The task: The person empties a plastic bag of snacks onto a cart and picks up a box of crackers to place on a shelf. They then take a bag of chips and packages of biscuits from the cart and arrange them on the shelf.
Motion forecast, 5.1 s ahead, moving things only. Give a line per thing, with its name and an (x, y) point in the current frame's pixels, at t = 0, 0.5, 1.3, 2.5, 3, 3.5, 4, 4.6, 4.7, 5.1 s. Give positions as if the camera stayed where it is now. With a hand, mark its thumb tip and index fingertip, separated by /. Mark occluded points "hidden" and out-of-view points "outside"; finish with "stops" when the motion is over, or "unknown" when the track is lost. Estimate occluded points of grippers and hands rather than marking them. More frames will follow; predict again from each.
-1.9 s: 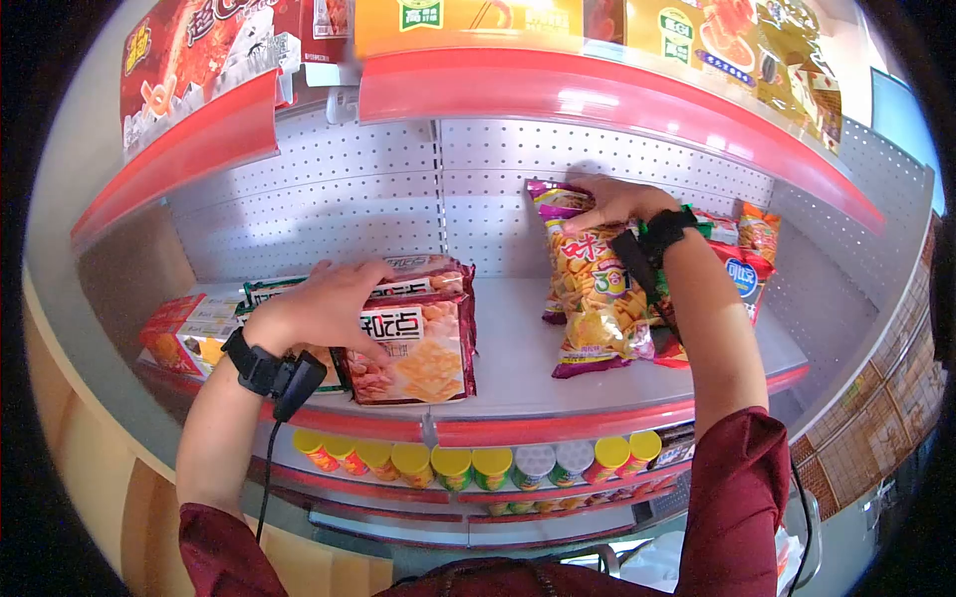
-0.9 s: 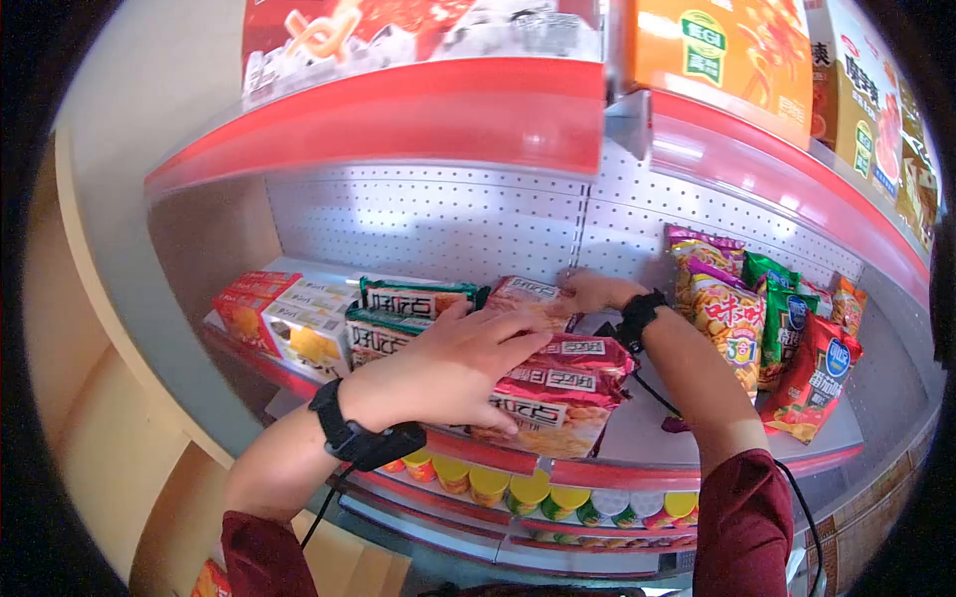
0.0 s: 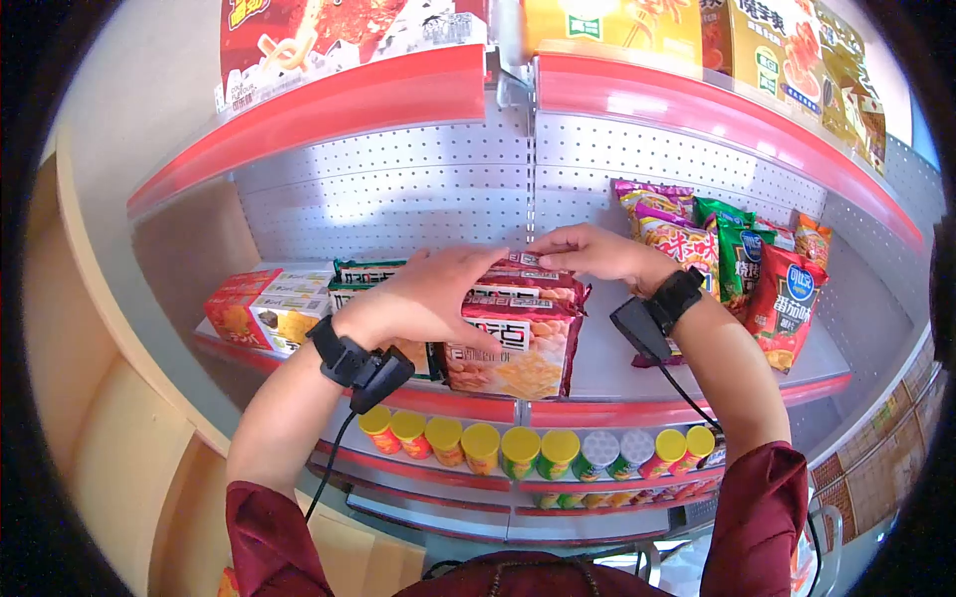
red biscuit pack: (511, 348) (508, 349) (501, 347) (498, 348) stops
red biscuit pack: (523, 285) (519, 292) (518, 277) (502, 279) (509, 286) (501, 288) (489, 287) stops
red biscuit pack: (520, 263) (523, 275) (513, 266) (485, 258) (489, 264) (493, 262) stops
left hand: (493, 344)/(504, 254) (476, 366)/(515, 274) (470, 366)/(495, 277) (400, 330)/(415, 255) (412, 310)/(419, 252) (429, 276)/(428, 241) (439, 273)/(441, 248) (447, 268)/(444, 249) (452, 272)/(452, 245) (459, 298)/(460, 252)
right hand: (543, 262)/(527, 256) (538, 288)/(519, 260) (542, 249)/(523, 250) (529, 287)/(512, 253) (552, 265)/(525, 246) (558, 237)/(524, 244) (555, 249)/(547, 241) (632, 205)/(640, 179) (647, 204)/(660, 179) (640, 218)/(649, 187)

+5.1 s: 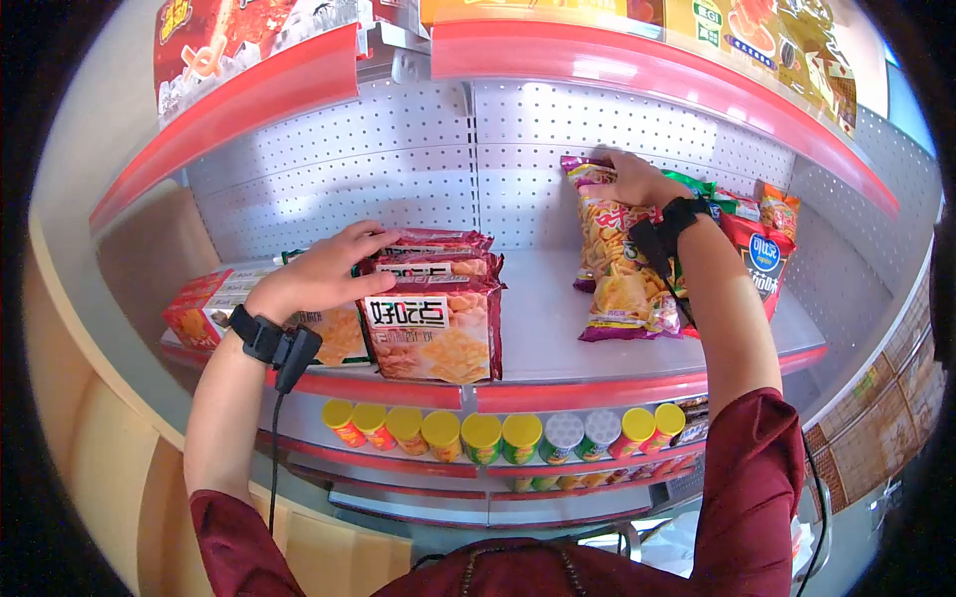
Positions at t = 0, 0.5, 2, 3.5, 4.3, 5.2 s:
purple and yellow snack bag: (624, 266) (628, 264) (580, 290) (570, 292) (568, 288) (546, 256)
purple and yellow snack bag: (589, 201) (589, 201) (589, 201) (561, 204) (552, 181) (524, 170)
right hand: (585, 192)/(597, 159) (613, 229)/(618, 209) (581, 141)/(588, 146) (577, 204)/(571, 194) (595, 216)/(571, 214) (573, 185)/(581, 175)

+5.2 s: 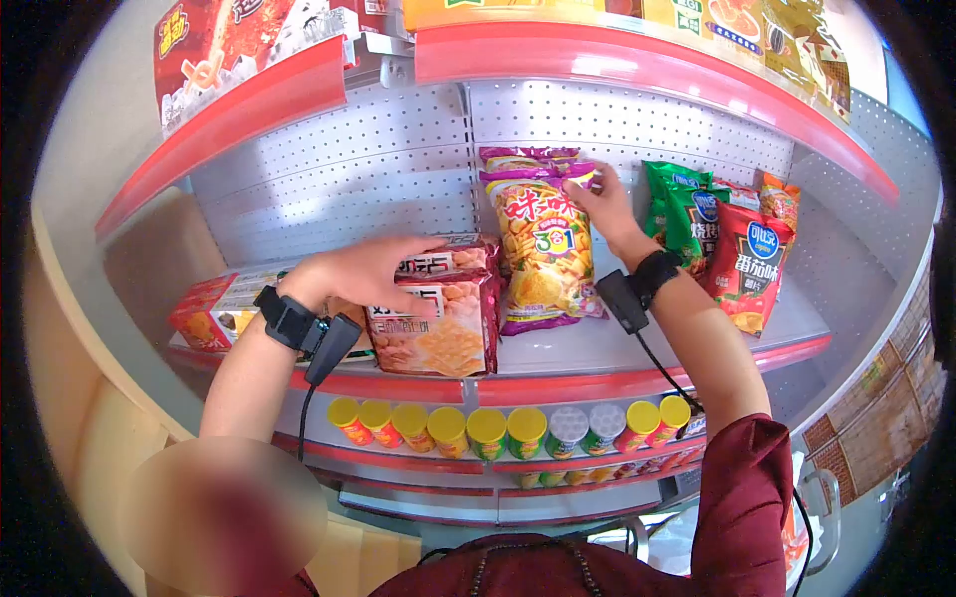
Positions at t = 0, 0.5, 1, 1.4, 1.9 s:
red biscuit pack: (433, 324) (428, 332) stops
red biscuit pack: (441, 263) (430, 269) (426, 283) stops
red biscuit pack: (453, 242) (453, 242) (442, 250) (436, 250) (439, 226)
left hand: (435, 307)/(440, 247) (407, 347)/(409, 250) (397, 365)/(387, 269) stops
right hand: (568, 180)/(577, 169) (492, 208)/(479, 194) (480, 253)/(471, 236) (451, 269)/(460, 233) (456, 221)/(446, 190)

